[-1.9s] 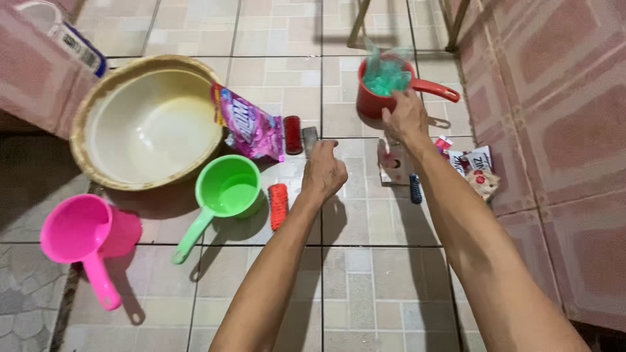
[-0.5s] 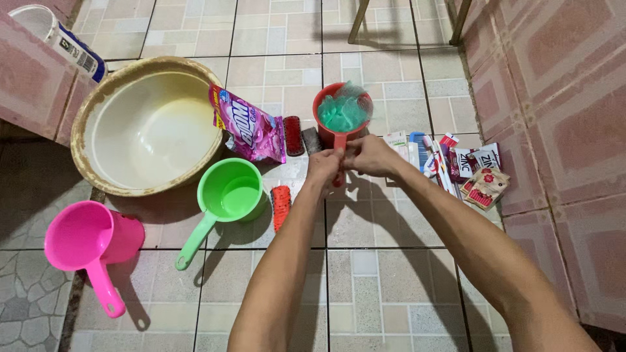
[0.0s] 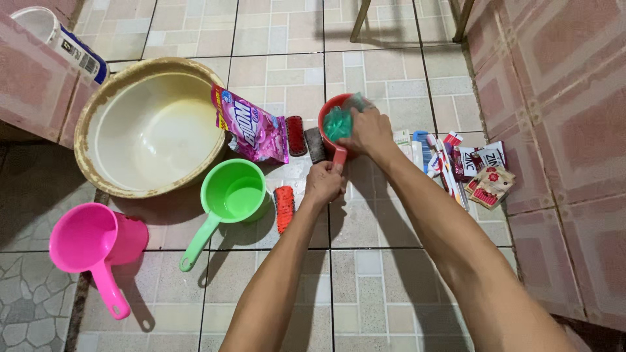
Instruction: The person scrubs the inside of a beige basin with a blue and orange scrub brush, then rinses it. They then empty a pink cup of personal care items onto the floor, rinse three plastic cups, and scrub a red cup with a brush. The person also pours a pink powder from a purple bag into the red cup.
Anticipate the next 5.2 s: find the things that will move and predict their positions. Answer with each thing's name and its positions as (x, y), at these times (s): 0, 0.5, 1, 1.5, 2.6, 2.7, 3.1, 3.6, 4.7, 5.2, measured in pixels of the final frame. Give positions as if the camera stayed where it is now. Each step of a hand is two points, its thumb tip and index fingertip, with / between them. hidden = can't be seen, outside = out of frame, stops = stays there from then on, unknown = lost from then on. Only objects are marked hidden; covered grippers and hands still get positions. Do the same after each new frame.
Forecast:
red plastic dipper cup: (340, 129) (343, 136) (346, 139) (361, 124) (369, 114) (364, 109) (265, 121) (44, 179) outside outside
green mesh bath pouf: (340, 121) (346, 122) (394, 100) (472, 68) (443, 103) (448, 102) (435, 110) stops
pink plastic dipper cup: (94, 240) (94, 240) (94, 240) (94, 240) (94, 240) (94, 240) (94, 240) (94, 240) (94, 240) (106, 219)
green plastic dipper cup: (235, 193) (235, 193) (235, 193) (235, 193) (235, 193) (235, 193) (235, 193) (235, 193) (235, 193) (246, 178)
left hand: (340, 162)/(341, 171) (341, 167)/(338, 173) (342, 163)/(340, 172) (346, 161)/(347, 169) (348, 154)/(351, 157) (340, 153)/(344, 159) (249, 164)/(261, 171) (69, 224)/(95, 228) (58, 269)/(16, 263) (135, 224)/(158, 229)
right hand: (339, 142)/(354, 114) (357, 131)/(367, 117) (442, 91)/(422, 95) (526, 65)/(510, 67) (440, 103)/(477, 79) (423, 99)/(453, 77) (313, 108)/(328, 94) (191, 167)/(203, 153) (242, 193)/(255, 212) (261, 186)/(256, 195)

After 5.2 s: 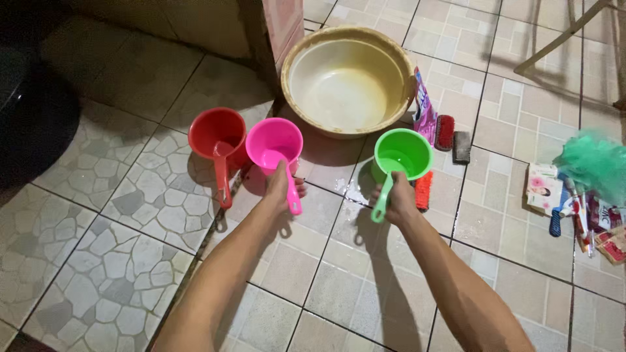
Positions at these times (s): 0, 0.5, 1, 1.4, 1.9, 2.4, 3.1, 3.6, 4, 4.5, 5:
pink plastic dipper cup: (274, 146) (319, 168) (344, 185) (344, 167) (355, 169) (343, 158) (300, 152) (293, 157) stops
green plastic dipper cup: (402, 157) (400, 140) (392, 130) (388, 125) (398, 109) (377, 117) (412, 111) (353, 98) (157, 78) outside outside
left hand: (280, 160)/(292, 172) (316, 186)/(306, 203) (335, 203)/(325, 213) (318, 206)/(316, 192) (340, 189)/(327, 204) (318, 166)/(326, 181) (303, 170)/(288, 174) (236, 144)/(230, 146) (144, 174)/(134, 172) (111, 209)/(79, 193) (123, 220)/(90, 194)
right hand: (394, 171)/(381, 178) (398, 172)/(405, 177) (391, 171)/(400, 170) (389, 166)/(399, 165) (397, 152)/(402, 154) (386, 166)/(396, 161) (417, 150)/(407, 157) (372, 145)/(364, 144) (217, 119)/(208, 118) (40, 97)/(45, 108) (53, 84)/(59, 81)

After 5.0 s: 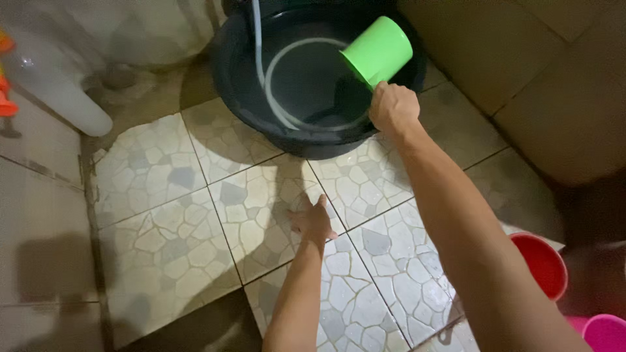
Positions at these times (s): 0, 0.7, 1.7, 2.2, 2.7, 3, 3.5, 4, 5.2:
red plastic dipper cup: (540, 265) (540, 265) (540, 265) (601, 279) outside outside outside outside outside
green plastic dipper cup: (378, 53) (368, 69) (625, 204) outside outside outside outside outside outside
left hand: (336, 240)/(321, 195) (332, 223)/(306, 192) (514, 250)/(517, 276) (553, 258)/(542, 275) outside outside outside outside outside
right hand: (379, 105)/(382, 102) (386, 88)/(386, 107) outside outside outside outside outside outside outside

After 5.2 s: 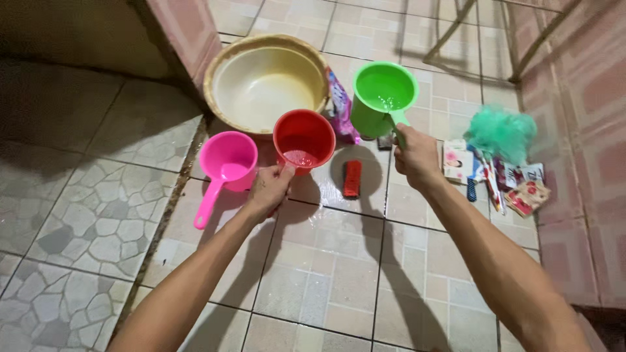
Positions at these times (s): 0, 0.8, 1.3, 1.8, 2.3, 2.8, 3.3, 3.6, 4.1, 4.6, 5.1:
red plastic dipper cup: (304, 141) (311, 164) (313, 158) stops
green plastic dipper cup: (383, 97) (435, 145) (434, 137) stops
orange and blue scrub brush: (352, 179) (352, 179) (352, 179) (356, 178) (354, 180) (363, 194) (366, 191) (360, 193) stops
dark red scrub brush: (378, 128) (378, 128) (378, 128) (373, 121) (373, 134) (399, 181) (414, 176) stops
gray scrubbing block: (385, 142) (385, 142) (385, 142) (388, 129) (405, 150) (424, 173) (442, 196) stops
purple detergent powder bag: (340, 110) (340, 110) (340, 110) (340, 110) (340, 110) (340, 110) (340, 110) (340, 110) (355, 86) (363, 76) (289, 85)
left hand: (290, 166)/(288, 185) (303, 186)/(303, 202) (326, 197)/(319, 186) (357, 203)/(347, 187) (358, 202)/(341, 193) (362, 206)/(347, 199) (372, 206)/(353, 196) (339, 188)/(331, 180) (281, 188)/(288, 171) (320, 144)/(313, 136) (272, 132)/(281, 131)
right hand: (401, 124)/(398, 140) (439, 166)/(432, 184) (372, 150)/(378, 140) (357, 143)/(368, 122) (361, 153)/(377, 145) (392, 202)/(400, 185) (393, 198)/(400, 194) (349, 158)/(360, 153) (341, 128)/(345, 128) (361, 106)/(359, 117) (301, 117)/(294, 124)

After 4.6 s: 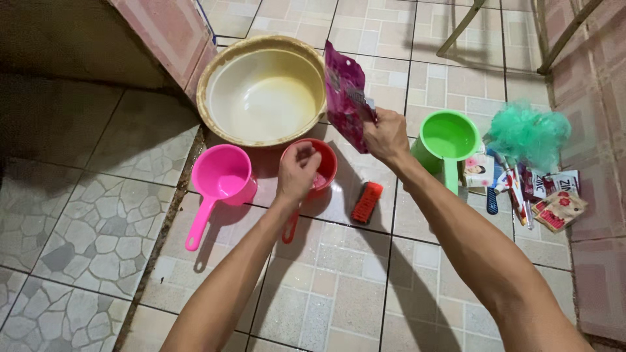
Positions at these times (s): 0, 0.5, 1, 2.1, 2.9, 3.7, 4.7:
purple detergent powder bag: (347, 98) (268, 108) (251, 131) (267, 135) (266, 133) (217, 130) (163, 150)
left hand: (319, 153)/(312, 144) (265, 143)/(276, 141) (243, 161)/(241, 156) (256, 158)/(251, 154) (253, 156)/(245, 153) (207, 160)/(204, 151) (159, 176)/(151, 174)
right hand: (363, 110)/(362, 122) (294, 128)/(288, 134) (330, 140)/(337, 129) (336, 155)/(333, 149) (335, 155)/(334, 149) (331, 144)/(339, 132) (322, 145)/(329, 132)

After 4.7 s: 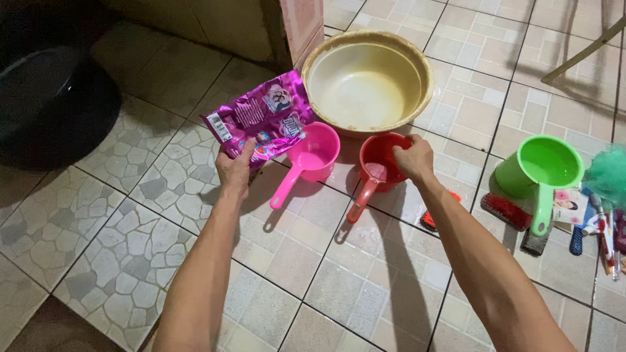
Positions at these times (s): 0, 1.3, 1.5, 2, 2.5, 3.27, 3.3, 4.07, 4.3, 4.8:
green plastic dipper cup: (543, 166) (543, 166) (543, 166) (543, 166) (543, 166) (543, 166) (543, 166) (513, 169) (498, 171) (502, 168)
orange and blue scrub brush: (433, 215) (433, 215) (433, 215) (433, 215) (433, 215) (424, 212) (423, 211) (422, 201) (427, 193) (455, 170)
purple detergent powder bag: (262, 118) (468, 102) (541, 93) outside (625, 158) outside stops
left hand: (253, 140)/(246, 137) (426, 130)/(445, 143) (458, 138)/(460, 150) (514, 164)/(509, 177) (491, 191)/(483, 192) (420, 233)/(404, 214) (419, 233)/(405, 214) (426, 222)/(402, 220) (434, 215)/(405, 207) (454, 195)/(425, 176)
right hand: (397, 147)/(405, 137) (475, 121)/(465, 133) (542, 121)/(527, 133) outside (606, 175)/(593, 184) (509, 161)/(520, 159) (510, 163)/(526, 159) (526, 177)/(530, 169) (517, 179)/(522, 166) (451, 157)/(444, 167)

